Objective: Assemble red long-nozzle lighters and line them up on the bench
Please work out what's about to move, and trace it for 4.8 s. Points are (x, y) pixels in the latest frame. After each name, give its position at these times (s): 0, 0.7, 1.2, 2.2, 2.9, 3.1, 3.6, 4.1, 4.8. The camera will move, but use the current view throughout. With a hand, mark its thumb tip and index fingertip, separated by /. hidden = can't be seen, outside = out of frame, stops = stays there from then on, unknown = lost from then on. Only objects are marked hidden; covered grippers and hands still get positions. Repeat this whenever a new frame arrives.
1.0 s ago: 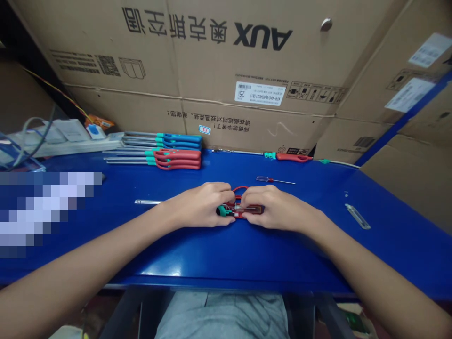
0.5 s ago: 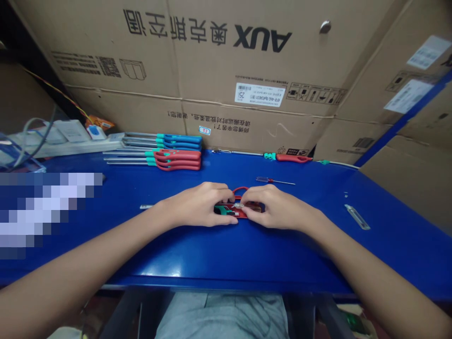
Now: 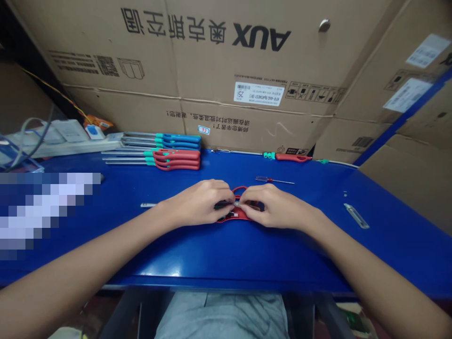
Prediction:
left hand: (235, 207)/(233, 208) (236, 209)/(237, 210) (231, 210)/(236, 215) (231, 221)/(231, 216) (229, 219)/(232, 212) (230, 219)/(232, 212) (229, 219)/(233, 214) (232, 220)/(234, 218) (233, 219)/(236, 219)
right hand: (244, 208)/(241, 212) (244, 214)/(244, 216) (246, 217)/(245, 220) (246, 218)/(250, 223) (249, 218)/(247, 219) (249, 219)/(248, 219) (246, 218)/(250, 222) (246, 217)/(246, 222) (244, 213)/(240, 218)

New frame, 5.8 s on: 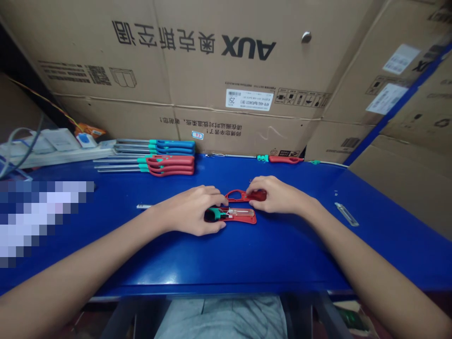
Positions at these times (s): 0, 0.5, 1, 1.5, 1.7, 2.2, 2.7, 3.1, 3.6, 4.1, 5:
red long-nozzle lighter body: (227, 215) (229, 212) (230, 207) stops
red lighter cover shell: (244, 196) (243, 195) (242, 181) (240, 181) (241, 181) (243, 181) (242, 183) (242, 185) (234, 195) (233, 201) (231, 203)
left hand: (223, 225)/(226, 210) (219, 220)/(217, 210) (221, 218)/(215, 206) (220, 217)/(212, 206) (220, 217)/(210, 207) (220, 216)/(212, 206) (220, 215)/(214, 204) (220, 215)/(214, 205) (213, 198)/(211, 192) (210, 202)/(208, 200) (203, 206)/(202, 207)
right hand: (251, 202)/(246, 198) (252, 199)/(249, 200) (255, 181)/(250, 184) (255, 179)/(247, 182) (257, 178)/(248, 181) (250, 191)/(248, 181) (251, 189)/(246, 182) (250, 192)/(245, 182) (245, 201)/(237, 198) (240, 207)/(231, 196) (244, 211)/(236, 201)

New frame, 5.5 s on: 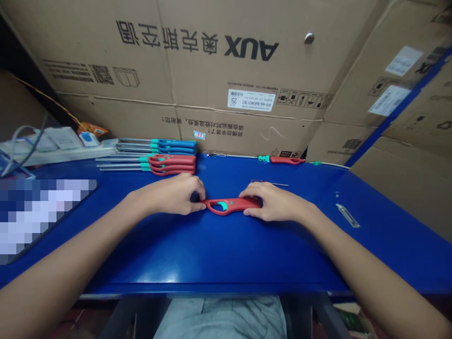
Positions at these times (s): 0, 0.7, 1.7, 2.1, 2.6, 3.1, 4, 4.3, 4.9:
red long-nozzle lighter body: (230, 205) (229, 205) (230, 205) (230, 205) (229, 206) (228, 201) (224, 198) (230, 178) (260, 156)
red lighter cover shell: (233, 203) (233, 203) (234, 203) (234, 203) (233, 204) (232, 199) (233, 201) (238, 184) (263, 163)
left hand: (203, 206)/(202, 206) (204, 206)/(203, 207) (206, 207)/(204, 209) (206, 207)/(204, 208) (206, 208)/(202, 209) (216, 207)/(211, 205) (220, 196)/(217, 200) (222, 189)/(231, 183) (229, 208)/(227, 209)
right hand: (246, 212)/(239, 201) (247, 212)/(239, 200) (246, 211)/(240, 198) (247, 212)/(243, 199) (247, 213)/(241, 200) (244, 212)/(241, 201) (231, 212)/(220, 197) (237, 194)/(234, 188) (256, 171)/(257, 167)

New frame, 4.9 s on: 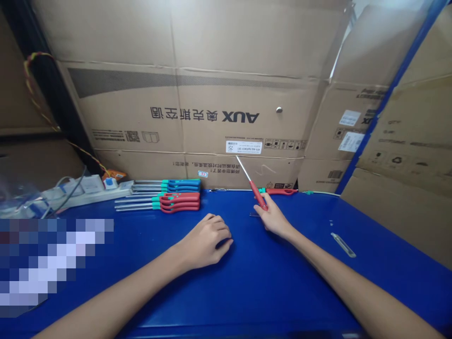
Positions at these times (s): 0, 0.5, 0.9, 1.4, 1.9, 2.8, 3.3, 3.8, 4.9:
red long-nozzle lighter body: (256, 191) (250, 194) (240, 198) (221, 213) (221, 221) (236, 229) (235, 231) (230, 224) (196, 231)
red lighter cover shell: (259, 197) (255, 199) (246, 205) (229, 221) (227, 229) (245, 233) (244, 235) (238, 233) (201, 242)
tiny screw: hidden hidden hidden hidden hidden hidden (326, 219) hidden (208, 258)
left hand: (232, 242)/(230, 243) (231, 241)/(227, 246) (231, 230)/(231, 224) (221, 208)/(224, 208) (216, 201)/(216, 203) (228, 215)/(218, 213) (227, 218)/(218, 218) (218, 213)/(219, 204) (192, 183)/(190, 205)
right hand: (254, 205)/(255, 201) (251, 209)/(253, 206) (243, 214)/(243, 209) (226, 236)/(222, 226) (233, 235)/(231, 226) (329, 214)/(332, 213) (320, 218)/(325, 216) unknown

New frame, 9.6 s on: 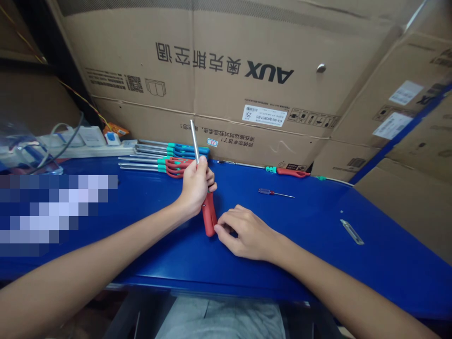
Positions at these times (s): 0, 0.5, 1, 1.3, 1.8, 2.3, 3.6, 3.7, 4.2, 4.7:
red long-nozzle lighter body: (208, 203) (207, 202) (204, 199) (203, 197) (200, 194) stops
red lighter cover shell: (211, 213) (210, 212) (208, 208) (207, 206) (204, 203) stops
small screwdriver: (272, 193) (272, 193) (268, 190) (258, 196) (250, 199) (246, 207) (244, 208) stops
tiny screw: (215, 228) (215, 228) (214, 222) (213, 220) (211, 217) stops
left hand: (210, 149)/(204, 171) (210, 150)/(204, 171) (206, 145)/(199, 167) (205, 148)/(198, 166) (198, 150)/(194, 165) (194, 149)/(191, 162) unknown
right hand: (218, 230)/(220, 235) (218, 229)/(219, 234) (271, 193)/(267, 191) (253, 196)/(246, 182) (254, 199)/(260, 194) (248, 210)/(245, 210) (248, 210)/(244, 211) (247, 211)/(243, 210) (242, 213)/(237, 204) (241, 214)/(238, 202)

